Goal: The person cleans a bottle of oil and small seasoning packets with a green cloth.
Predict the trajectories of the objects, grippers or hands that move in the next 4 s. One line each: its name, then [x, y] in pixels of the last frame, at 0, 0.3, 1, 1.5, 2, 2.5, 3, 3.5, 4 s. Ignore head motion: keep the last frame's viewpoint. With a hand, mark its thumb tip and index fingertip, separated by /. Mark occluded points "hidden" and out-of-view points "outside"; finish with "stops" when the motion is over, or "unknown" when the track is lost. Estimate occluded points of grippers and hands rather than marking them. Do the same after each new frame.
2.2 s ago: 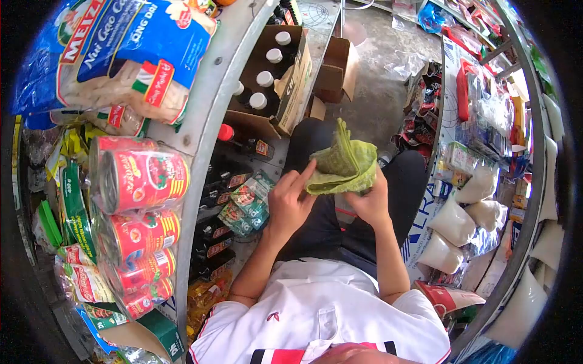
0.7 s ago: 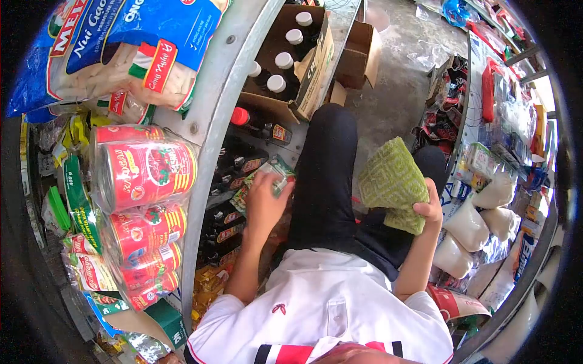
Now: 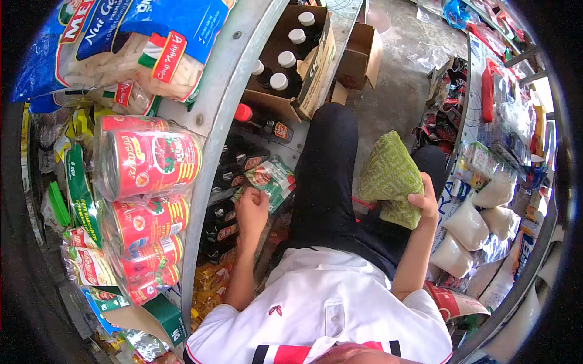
green cloth: [392, 177] [378, 178] [368, 168] [360, 156] [357, 142] [382, 204] [368, 156] [335, 160] [340, 159]
green seasoning packet: [271, 180] [281, 181] [348, 154] [347, 164] [357, 174] [378, 170] [346, 131] [342, 133] [339, 135]
left hand: [265, 193]/[260, 199] [283, 196]/[278, 199] [353, 189]/[347, 191] [341, 182]/[341, 188] [345, 187]/[344, 195] [346, 161]/[340, 171] [312, 128]/[351, 125] [325, 136]/[352, 131] [323, 132]/[356, 128]
right hand: [410, 199]/[407, 175] [390, 188]/[388, 175] [360, 189]/[348, 173] [355, 170]/[350, 156] [366, 141]/[355, 141] [411, 163]/[375, 151] [353, 179]/[362, 153] [328, 144]/[331, 117] [328, 174]/[336, 140]

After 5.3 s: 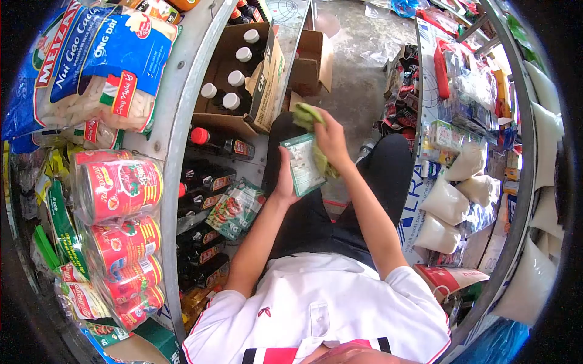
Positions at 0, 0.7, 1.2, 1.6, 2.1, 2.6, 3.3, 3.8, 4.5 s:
green cloth: [314, 135] [337, 165] [309, 192] [290, 178] [287, 178] [298, 143] [312, 154] [286, 173] [292, 230]
green seasoning packet: [303, 164] [311, 147] [278, 164] [280, 159] [284, 152] [287, 174] [285, 173] [279, 188] [103, 363]
left hand: [280, 145]/[315, 141] [277, 139]/[296, 130] [277, 146]/[312, 134] [284, 146]/[311, 134] [279, 155]/[307, 136] [279, 150]/[300, 139] [270, 146]/[307, 143] [254, 166]/[292, 164] [259, 182]/[298, 175]
right hand: [318, 123]/[313, 110] [316, 175]/[324, 154] [303, 202]/[299, 175] [269, 165]/[259, 135] [268, 199]/[247, 167] [299, 133]/[294, 107] [305, 137]/[298, 122] [283, 200]/[288, 191] outside

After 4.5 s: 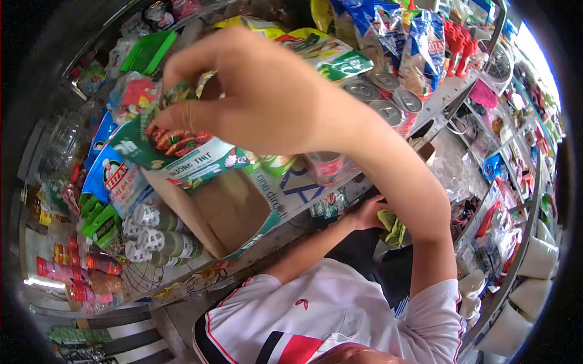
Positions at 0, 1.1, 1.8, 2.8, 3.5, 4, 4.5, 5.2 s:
green cloth: [392, 227] [391, 236] [403, 206] hidden hidden hidden [381, 223] [383, 224]
green seasoning packet: [180, 144] [184, 165] [191, 167] [191, 167] [220, 218] [220, 221] [174, 178] [189, 167]
left hand: [383, 192]/[401, 207] [372, 194]/[392, 199] [388, 199]/[400, 208] [386, 194]/[396, 195] unknown
right hand: [175, 123]/[177, 103] [194, 133]/[197, 132] [442, 190]/[439, 185] [348, 212]/[349, 181] [243, 216]/[227, 203] [253, 231]/[240, 212] [188, 176]/[182, 169] [182, 143]/[161, 136]

